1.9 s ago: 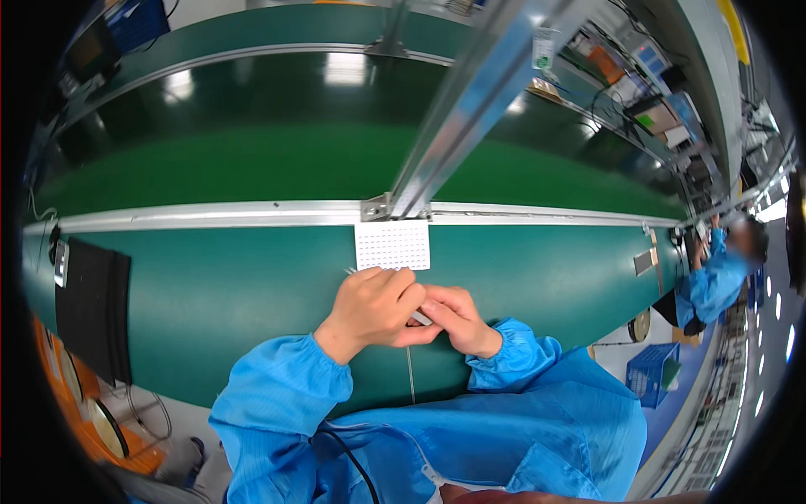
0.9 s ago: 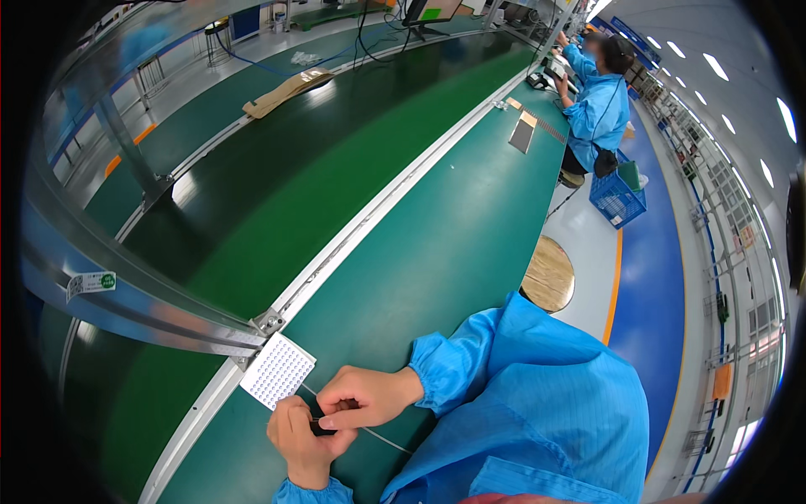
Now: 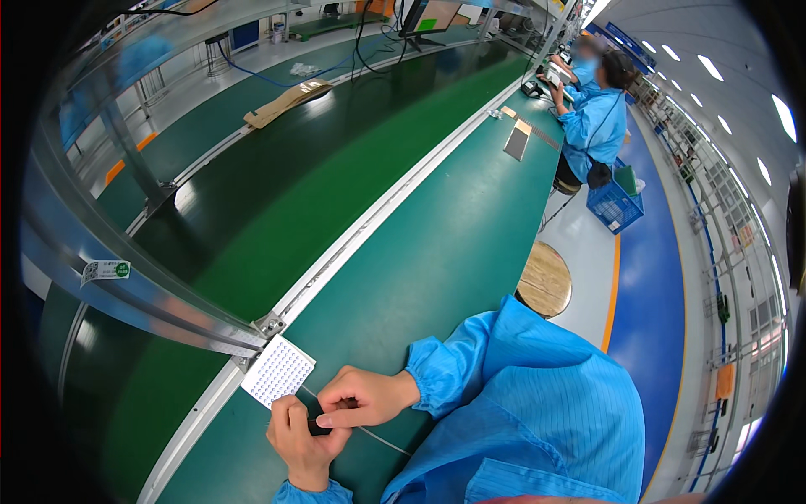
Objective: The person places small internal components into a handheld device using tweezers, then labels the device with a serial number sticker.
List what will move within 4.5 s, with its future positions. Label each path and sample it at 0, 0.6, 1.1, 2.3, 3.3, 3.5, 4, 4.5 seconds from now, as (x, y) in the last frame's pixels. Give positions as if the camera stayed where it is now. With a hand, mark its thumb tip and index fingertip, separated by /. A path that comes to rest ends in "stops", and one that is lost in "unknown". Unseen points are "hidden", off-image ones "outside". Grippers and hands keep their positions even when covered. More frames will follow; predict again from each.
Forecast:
metal tweezers: hidden hidden hidden hidden (322, 376) (323, 379) (303, 358) (305, 359)
left hand: (339, 410)/(306, 410) (337, 410)/(313, 421) (342, 412)/(317, 421) (402, 437)/(386, 439) (315, 394)/(305, 400) (311, 394)/(301, 398) (266, 391)/(237, 378) (271, 393)/(255, 388)
right hand: (325, 425)/(349, 417) (327, 433)/(345, 421) (331, 434)/(348, 425) (352, 440)/(322, 435) (330, 381)/(318, 379) (328, 384)/(317, 379) (326, 379)/(303, 345) (325, 378)/(304, 342)

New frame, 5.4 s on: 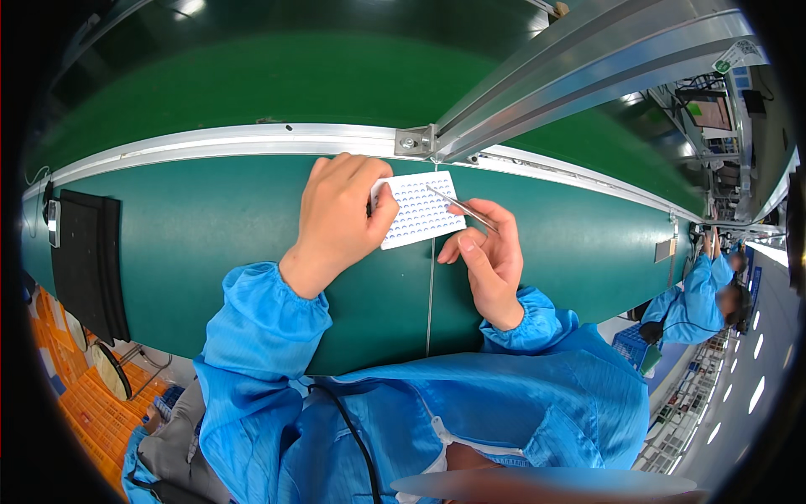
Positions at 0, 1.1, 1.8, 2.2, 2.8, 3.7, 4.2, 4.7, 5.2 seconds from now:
white sticker sheet: (418, 208) (419, 204) (419, 202) (416, 202) (449, 248) (427, 271) (442, 258) (424, 266) (426, 265)
metal tweezers: (462, 208) (459, 209) (459, 212) (458, 215) (495, 255) (486, 243) (499, 244) (490, 239) (491, 243)
left hand: (386, 188)/(389, 180) (397, 186)/(396, 169) (396, 193)/(390, 192) (395, 194)/(388, 197) (426, 238)/(413, 239) (436, 250)/(432, 247) stops
right hand: (464, 241)/(473, 201) (463, 241)/(470, 200) (463, 242)/(467, 202) (465, 241)/(466, 207) (503, 216)/(498, 220) (446, 246)/(449, 240) (465, 232)/(468, 230) (447, 244)/(451, 239) (459, 234)/(460, 227)

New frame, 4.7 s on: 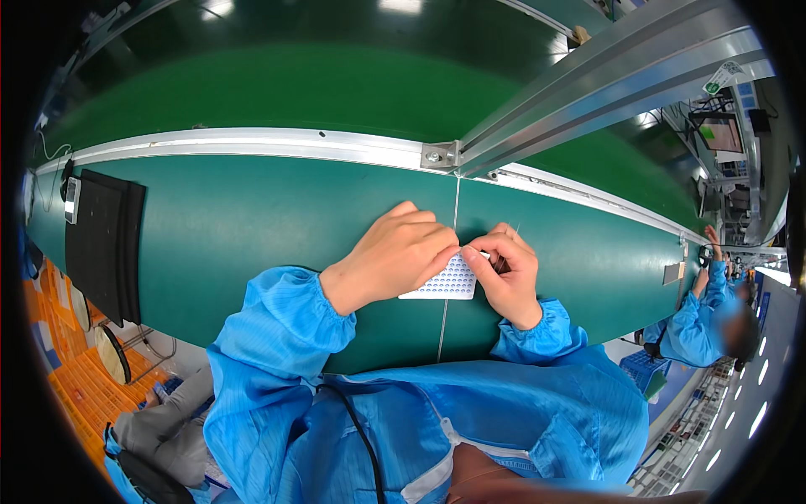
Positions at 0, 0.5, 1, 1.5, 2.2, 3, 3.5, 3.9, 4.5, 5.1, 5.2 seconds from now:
white sticker sheet: (441, 275) (443, 274) (446, 277) (445, 275) (440, 281) (438, 284) (447, 269) (457, 253) (458, 244) (459, 213) (461, 211)
metal tweezers: (505, 252) (506, 255) (513, 252) (505, 264) (503, 262) (497, 257) (505, 234) (520, 227) (523, 219) (532, 178) (530, 172)
left hand: (452, 254)/(448, 250) (452, 254)/(450, 250) (454, 264)/(450, 253) (452, 264)/(449, 251) (445, 261)/(449, 250) (448, 269)/(451, 248) (453, 253)/(446, 240) (469, 240)/(463, 221) (470, 224)/(466, 212) (470, 213)/(460, 199) (470, 214)/(461, 201)
right hand: (464, 255)/(468, 250) (476, 245)/(478, 239) (501, 245)/(512, 211) (518, 266)/(529, 261) (471, 267)/(458, 268) (473, 262)/(460, 266) (474, 247)/(464, 253) (484, 233)/(474, 235) (488, 222)/(478, 224) (490, 177)/(480, 174) (491, 174)/(480, 170)

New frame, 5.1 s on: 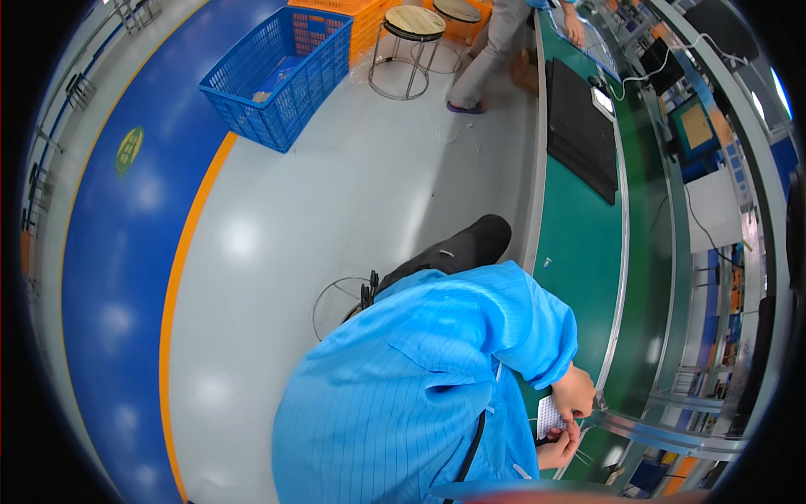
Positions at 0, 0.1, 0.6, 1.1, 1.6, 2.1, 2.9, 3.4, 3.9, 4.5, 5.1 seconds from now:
white sticker sheet: (550, 417) (551, 418) (543, 418) (534, 421) (545, 421) (578, 425) (561, 418) (548, 412) (561, 399) (537, 407) (538, 406)
metal tweezers: (573, 454) (575, 452) (569, 452) (565, 449) (570, 451) hidden hidden (563, 438) (567, 431) (553, 440) hidden
left hand: (567, 423)/(570, 416) (566, 423)/(570, 417) (558, 418)/(563, 415) (550, 420)/(555, 415) (560, 417)/(570, 410) (519, 386)/(546, 371) (511, 349)/(533, 340) (519, 351)/(532, 337) (586, 396)/(589, 385) (582, 409)/(573, 398) (587, 407)/(572, 399)
right hand: (570, 431)/(573, 425) (570, 431)/(574, 424) (563, 430)/(563, 424) (557, 430)/(556, 426) (560, 430)/(559, 426) (580, 434)/(586, 437) (575, 424)/(582, 430) (552, 416)/(556, 418) (573, 412)/(570, 411) (567, 426)/(562, 422) (566, 423)/(557, 419)

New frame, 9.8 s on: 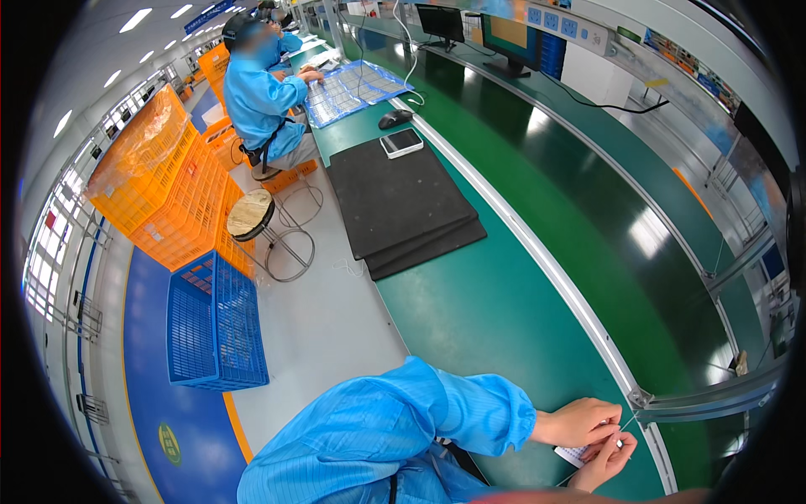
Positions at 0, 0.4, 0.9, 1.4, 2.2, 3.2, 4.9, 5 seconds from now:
white sticker sheet: (576, 452) (576, 453) (577, 455) (576, 453) (577, 440) (566, 447) (591, 440) (590, 440)
metal tweezers: hidden hidden hidden hidden (610, 438) (615, 436) (629, 434) (627, 433)
left hand: (615, 429)/(607, 426) (614, 429)/(606, 427) (614, 429)/(606, 427) (613, 428)/(606, 426) (600, 420)/(596, 419) (603, 396)/(582, 406) (605, 414)/(592, 414) (607, 414)/(593, 415)
right hand: (621, 435)/(615, 436) (625, 436)/(616, 436) (621, 436)/(619, 435) (620, 432)/(616, 434) (599, 428)/(602, 425) (612, 431)/(610, 427) (630, 425)/(621, 429) (628, 425)/(620, 425)

